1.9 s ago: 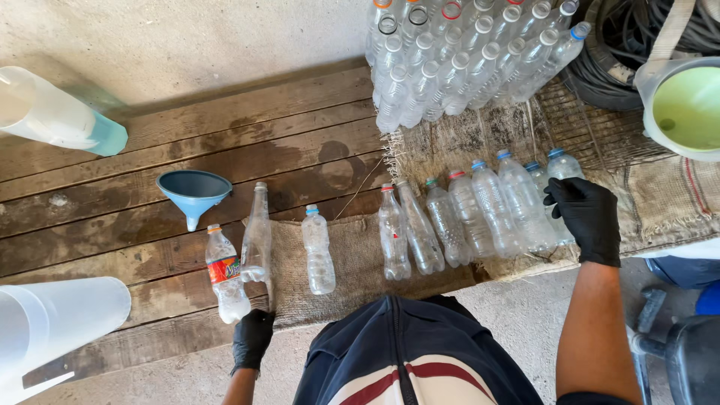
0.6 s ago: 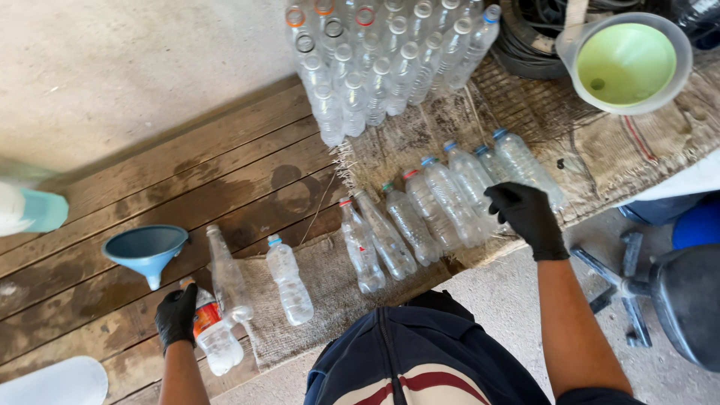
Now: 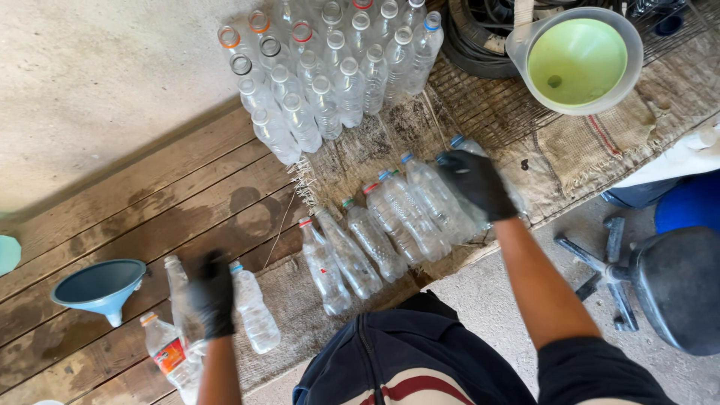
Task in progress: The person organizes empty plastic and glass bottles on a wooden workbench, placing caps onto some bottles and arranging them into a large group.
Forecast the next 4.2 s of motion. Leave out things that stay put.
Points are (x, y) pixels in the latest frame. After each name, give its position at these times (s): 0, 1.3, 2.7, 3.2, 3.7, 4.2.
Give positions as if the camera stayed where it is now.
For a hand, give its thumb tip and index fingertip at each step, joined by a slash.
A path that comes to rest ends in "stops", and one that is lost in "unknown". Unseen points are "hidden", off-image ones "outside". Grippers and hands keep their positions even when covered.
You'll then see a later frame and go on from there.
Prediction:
clear plastic bottle with blue neck ring: (439, 200) (368, 143) (286, 162) (283, 160) (290, 160) (290, 160)
clear plastic bottle with light blue neck ring: (414, 216) (414, 216) (314, 152) (310, 146) (316, 145) (316, 145)
left hand: (213, 249)/(214, 250) (368, 158)/(348, 119) (290, 157)/(270, 140) (286, 155)/(260, 138) (266, 165)/(229, 149) (247, 146)/(238, 126)
right hand: (440, 165)/(443, 159) (385, 131)/(388, 100) (310, 146)/(300, 123) (310, 146)/(304, 116) (386, 139)/(383, 124) (395, 153)/(392, 146)

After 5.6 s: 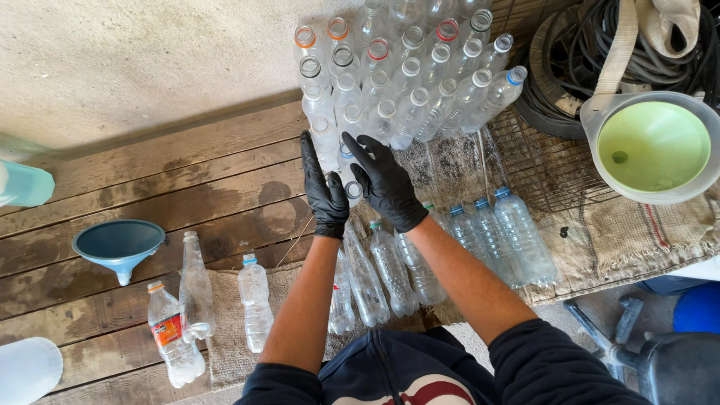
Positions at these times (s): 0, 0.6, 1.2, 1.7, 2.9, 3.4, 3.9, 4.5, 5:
clear plastic bottle with blue neck ring: (350, 192) (339, 182) (338, 179) (328, 168) (329, 167) (330, 166) (328, 168) (323, 169) (331, 172)
clear plastic bottle with light blue neck ring: (349, 158) (363, 164) (366, 165) (362, 164) (368, 161) (361, 161) stops
clear ribbed plastic bottle with white neck: (324, 142) (309, 139) (320, 141) (320, 134) stops
left hand: (329, 171)/(306, 139) (366, 183)/(293, 141) (360, 179)/(287, 136) (338, 161)/(317, 135) (348, 159)/(286, 132) (340, 167)/(288, 136) (353, 165)/(296, 131) (341, 159)/(296, 133) (344, 161)/(289, 130)
right hand: (353, 165)/(346, 137) (362, 165)/(356, 138) (364, 166)/(364, 139) (364, 164)/(361, 139) (367, 168)/(373, 127) (366, 160)/(369, 137) (362, 163)/(367, 140) (370, 168)/(378, 143) (383, 175)/(393, 151)

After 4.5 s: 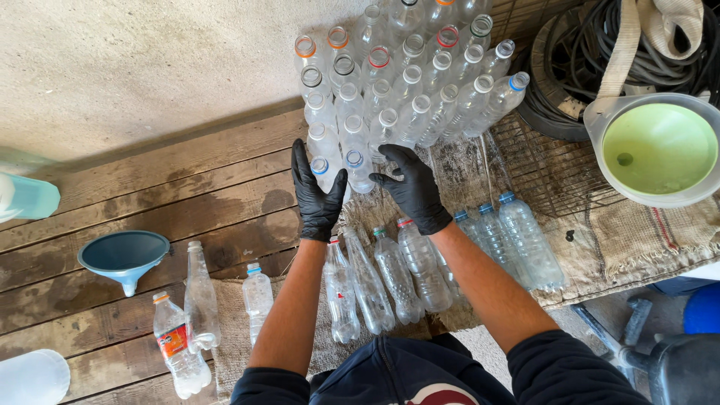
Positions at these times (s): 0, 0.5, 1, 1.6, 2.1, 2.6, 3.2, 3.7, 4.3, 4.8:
clear plastic bottle with red neck ring: (425, 267) (425, 267) (425, 267) (425, 267) (425, 267) (433, 232) (397, 172) stops
clear plastic bottle with green neck ring: hidden hidden (455, 264) (455, 264) (455, 264) (455, 264) (455, 264) (455, 264) (454, 261) (447, 220)
left hand: (343, 167)/(297, 142) (346, 169)/(291, 140) (332, 172)/(281, 143) (341, 225)/(346, 230) (356, 230)/(355, 232) (326, 217)/(322, 218) (320, 208)/(318, 203) stops
right hand: (372, 175)/(380, 151) (385, 183)/(395, 158) (432, 199)/(440, 180) (425, 215)/(426, 201) (402, 220)/(403, 207) (422, 208)/(429, 201) (398, 165)/(403, 157) (403, 171)/(406, 138) (424, 205)/(430, 191) (435, 188)/(437, 173)

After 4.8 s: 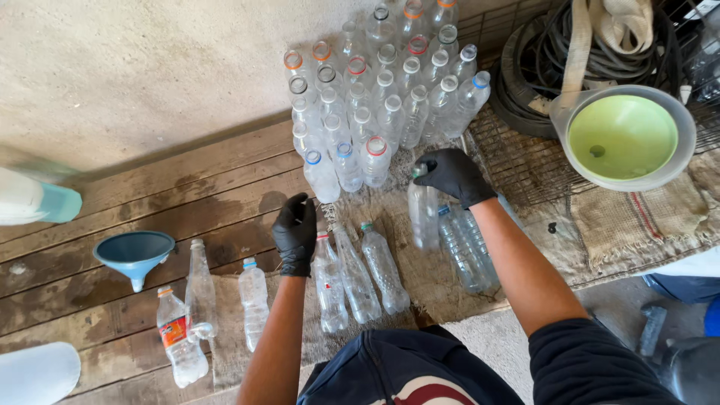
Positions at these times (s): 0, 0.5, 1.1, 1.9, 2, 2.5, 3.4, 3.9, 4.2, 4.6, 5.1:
clear plastic bottle with green neck ring: (423, 209) (401, 157) (402, 157) stops
clear ribbed plastic bottle with white neck: (306, 139) (306, 139) (290, 148) (305, 144) (305, 143) (303, 143) (309, 143) stops
left hand: (310, 203)/(308, 199) (341, 188)/(284, 162) (257, 142)/(264, 136) (289, 162)/(285, 143) (289, 162)/(284, 143) (286, 163)/(279, 144) (291, 165)/(286, 146) (289, 166)/(283, 146) (294, 165)/(287, 146) (297, 166)/(292, 146) (294, 166)/(286, 147)
right hand: (411, 181)/(414, 168) (404, 153)/(405, 132) (402, 162)/(408, 127) (386, 170)/(412, 116) (389, 170)/(416, 118) (402, 182)/(431, 133) (404, 185)/(432, 138) (411, 189)/(439, 143) (413, 190)/(441, 146) stops

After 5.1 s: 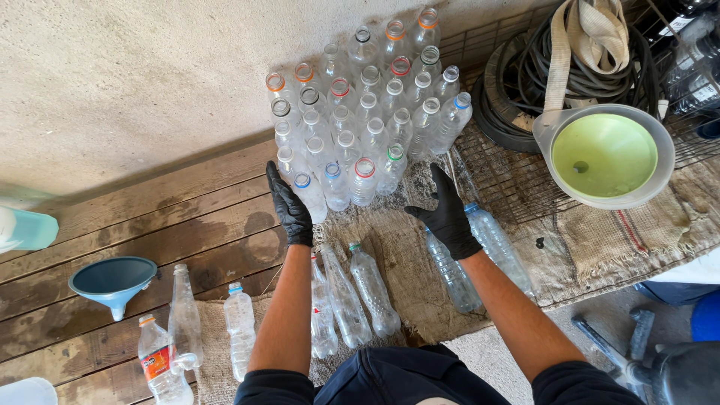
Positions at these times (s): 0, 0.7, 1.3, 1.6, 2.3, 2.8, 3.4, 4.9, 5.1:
blue-tinted ribbed plastic bottle: (452, 272) (452, 272) (452, 272) (455, 268) (461, 243) (435, 174) (430, 171) (424, 174) (423, 170)
blue-tinted ribbed plastic bottle: (499, 249) (499, 249) (499, 249) (501, 251) (511, 203) (472, 157) (447, 154) (441, 153) (441, 153)
clear plastic bottle with dark blue neck ring: hidden hidden hidden hidden (523, 253) (523, 253) (523, 253) (500, 266) (506, 260)
left hand: (279, 185)/(270, 166) (262, 224)/(250, 208) (376, 241)/(366, 240) (433, 230)/(413, 227) (476, 212)/(464, 206) (427, 154)/(434, 148) (426, 143)/(426, 147) (418, 151)/(419, 160) (415, 150)/(417, 158)
right hand: (404, 209)/(431, 165) (451, 207)/(463, 187) (425, 227)/(435, 215) (464, 210)/(471, 195) (506, 188)/(512, 162) (476, 147)/(471, 125) (448, 150)/(444, 130) (469, 214)/(470, 216) (478, 208)/(476, 209)

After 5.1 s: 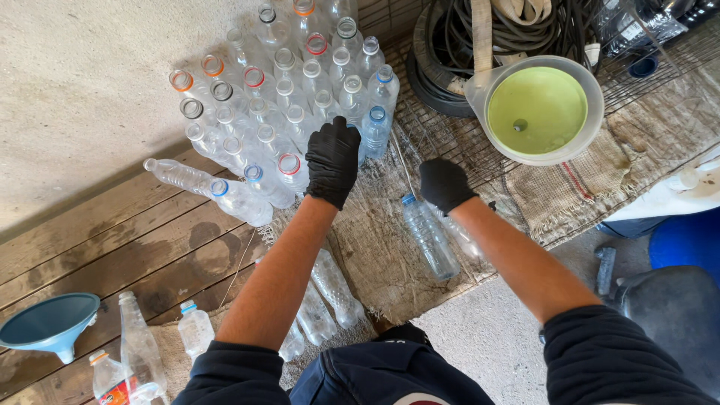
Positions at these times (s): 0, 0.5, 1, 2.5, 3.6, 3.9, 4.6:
clear plastic bottle with dark blue neck ring: (459, 231) (410, 136) (400, 122) stops
clear ribbed plastic bottle with white neck: (184, 177) (184, 177) (184, 177) (159, 188) (211, 178) stops
left hand: (344, 134)/(346, 143) (352, 153)/(344, 138) (318, 200)/(310, 188) (175, 189)/(167, 183) (201, 208)/(198, 184) (188, 208)/(191, 184) (184, 208)/(174, 183)
right hand: (427, 182)/(426, 183) (421, 121)/(418, 109) (403, 109)/(403, 96) (476, 236)/(482, 229) (446, 245)/(449, 234) (453, 248)/(454, 236) (457, 248)/(460, 239)

